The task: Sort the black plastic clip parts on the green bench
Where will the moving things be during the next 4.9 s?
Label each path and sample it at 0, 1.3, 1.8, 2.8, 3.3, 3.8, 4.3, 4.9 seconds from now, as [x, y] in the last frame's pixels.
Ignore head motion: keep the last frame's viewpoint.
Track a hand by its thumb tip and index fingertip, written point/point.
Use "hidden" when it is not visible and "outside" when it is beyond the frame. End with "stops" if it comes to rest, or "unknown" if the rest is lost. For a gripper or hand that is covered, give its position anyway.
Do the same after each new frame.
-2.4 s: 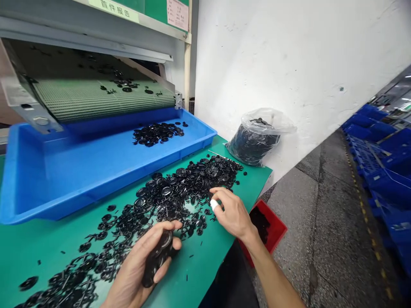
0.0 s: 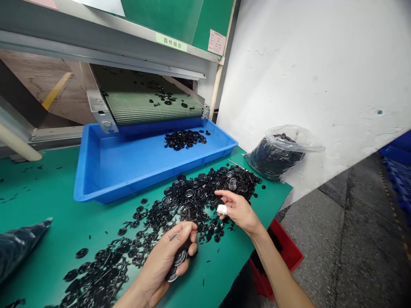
handful of black plastic discs: [179, 259] [193, 254] [192, 256] [190, 256] [190, 259] [184, 241] [220, 188] [295, 135]
black plastic disc: hidden hidden hidden [201, 222] [203, 245] hidden hidden hidden
left hand: [195, 223]/[198, 227] [205, 239]/[196, 261] [204, 237]/[200, 260] [202, 229]/[202, 240] [205, 238]/[197, 264] [196, 224]/[194, 236] [236, 176]/[230, 176] [313, 124]/[307, 121]
right hand: [217, 208]/[212, 193] [215, 249]/[198, 242] [204, 238]/[193, 239] [209, 225]/[199, 215] [209, 246]/[198, 247] [238, 198]/[230, 193] [238, 198]/[226, 186] [233, 202]/[225, 187]

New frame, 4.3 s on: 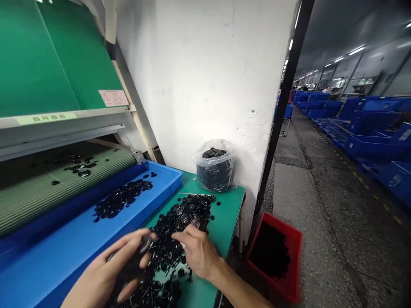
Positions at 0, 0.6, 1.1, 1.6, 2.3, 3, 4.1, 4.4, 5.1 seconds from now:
handful of black plastic discs: [130, 264] [215, 151] hidden hidden hidden hidden hidden hidden hidden
left hand: [149, 236]/[152, 233] [220, 137]/[218, 135] [169, 179]/[177, 182] [145, 306]/outside outside outside outside outside outside
right hand: [189, 239]/[172, 234] [190, 244]/[174, 234] [191, 239]/[180, 232] [170, 305]/outside outside [166, 262]/[158, 274] outside outside outside

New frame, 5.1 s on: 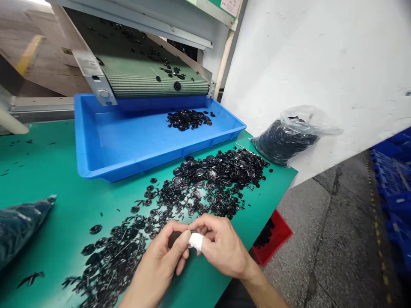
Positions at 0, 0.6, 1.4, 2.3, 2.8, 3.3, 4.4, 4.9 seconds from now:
handful of black plastic discs: [177, 239] [180, 238] [177, 239] [186, 250] [185, 244] [178, 241] stops
black plastic disc: hidden hidden hidden hidden hidden hidden [192, 228] [185, 232]
left hand: [196, 229]/[194, 238] [187, 224]/[191, 235] [190, 224]/[190, 233] [196, 229]/[195, 246] [193, 224]/[193, 243] [186, 220]/[188, 230] [185, 220]/[188, 234] [181, 228]/[183, 246]
right hand: [195, 238]/[185, 235] [207, 192]/[192, 191] [201, 200]/[194, 201] [205, 243]/[191, 235] [220, 216]/[203, 212] [228, 197]/[222, 195] [206, 234]/[189, 228] [193, 234]/[175, 236]

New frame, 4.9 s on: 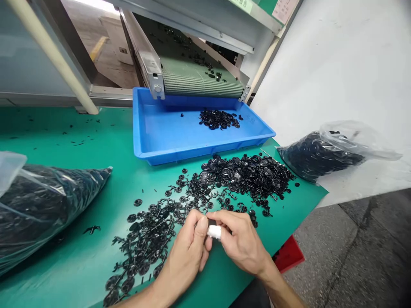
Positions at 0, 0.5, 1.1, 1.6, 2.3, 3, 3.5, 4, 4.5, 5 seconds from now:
handful of black plastic discs: [207, 231] [208, 226] [197, 233] [212, 232] [206, 238] [199, 231] [201, 230] [212, 234] [207, 238] [210, 230]
black plastic disc: hidden hidden hidden hidden [209, 185] [214, 184] [219, 203] [217, 230] hidden hidden
left hand: [209, 219]/[208, 237] [210, 212]/[215, 216] [206, 203]/[209, 215] [218, 219]/[214, 241] [206, 213]/[213, 228] [205, 203]/[210, 217] [216, 209]/[213, 214] [218, 218]/[213, 245] [211, 214]/[212, 243] [217, 212]/[219, 217]
right hand: [218, 228]/[202, 225] [211, 176]/[202, 174] [225, 200]/[215, 202] [231, 225]/[212, 218] [218, 211]/[206, 213] [225, 186]/[216, 191] [232, 205]/[223, 210] [228, 225]/[218, 232] [218, 219]/[206, 223] [232, 169]/[222, 163]

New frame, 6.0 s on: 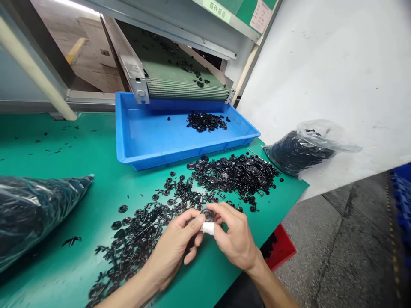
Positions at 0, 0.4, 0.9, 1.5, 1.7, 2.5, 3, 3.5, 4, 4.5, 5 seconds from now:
handful of black plastic discs: [194, 233] [194, 229] [191, 232] [199, 229] [204, 234] [197, 222] [201, 225] [202, 225] [196, 225] [197, 224] [191, 226]
black plastic disc: hidden hidden hidden hidden hidden hidden [223, 192] [222, 206] [209, 224] [212, 221] hidden
left hand: [207, 212]/[205, 227] [205, 212]/[205, 217] [203, 209]/[202, 220] [210, 219]/[207, 235] [213, 223]/[205, 242] [202, 208]/[205, 204] [208, 216]/[210, 212] [209, 217]/[209, 217] [208, 212]/[206, 229] [209, 212]/[205, 228] [201, 208]/[200, 209]
right hand: [214, 221]/[203, 209] [214, 217]/[198, 215] [224, 179]/[212, 176] [221, 224]/[205, 222] [222, 226]/[211, 230] [214, 165]/[208, 166] [223, 190]/[217, 185] [219, 214]/[217, 200] [214, 217]/[203, 215] [219, 215]/[211, 208] [224, 201]/[210, 194]

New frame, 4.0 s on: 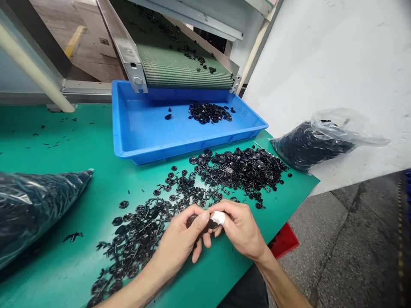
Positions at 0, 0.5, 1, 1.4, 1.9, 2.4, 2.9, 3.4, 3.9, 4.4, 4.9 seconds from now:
handful of black plastic discs: [199, 223] [200, 222] [193, 223] [189, 233] [198, 230] [200, 230] [197, 227] [204, 231] [196, 238] [184, 217] [185, 219]
black plastic disc: hidden hidden hidden hidden [214, 189] [220, 200] [211, 210] [216, 216] [210, 224] hidden hidden
left hand: [211, 210]/[210, 227] [212, 210]/[209, 226] [204, 206]/[203, 206] [196, 201]/[201, 212] [209, 206]/[209, 216] [211, 209]/[210, 222] [214, 214]/[211, 220] [216, 217]/[212, 231] [212, 220]/[200, 244] [194, 196]/[195, 216] [199, 196]/[202, 202]
right hand: [218, 214]/[206, 213] [223, 212]/[214, 205] [228, 198]/[213, 190] [219, 175]/[210, 175] [220, 197]/[217, 196] [227, 200]/[215, 193] [216, 211]/[212, 206] [226, 219]/[215, 215] [218, 223]/[204, 228] [199, 157]/[194, 157] [217, 175]/[208, 173]

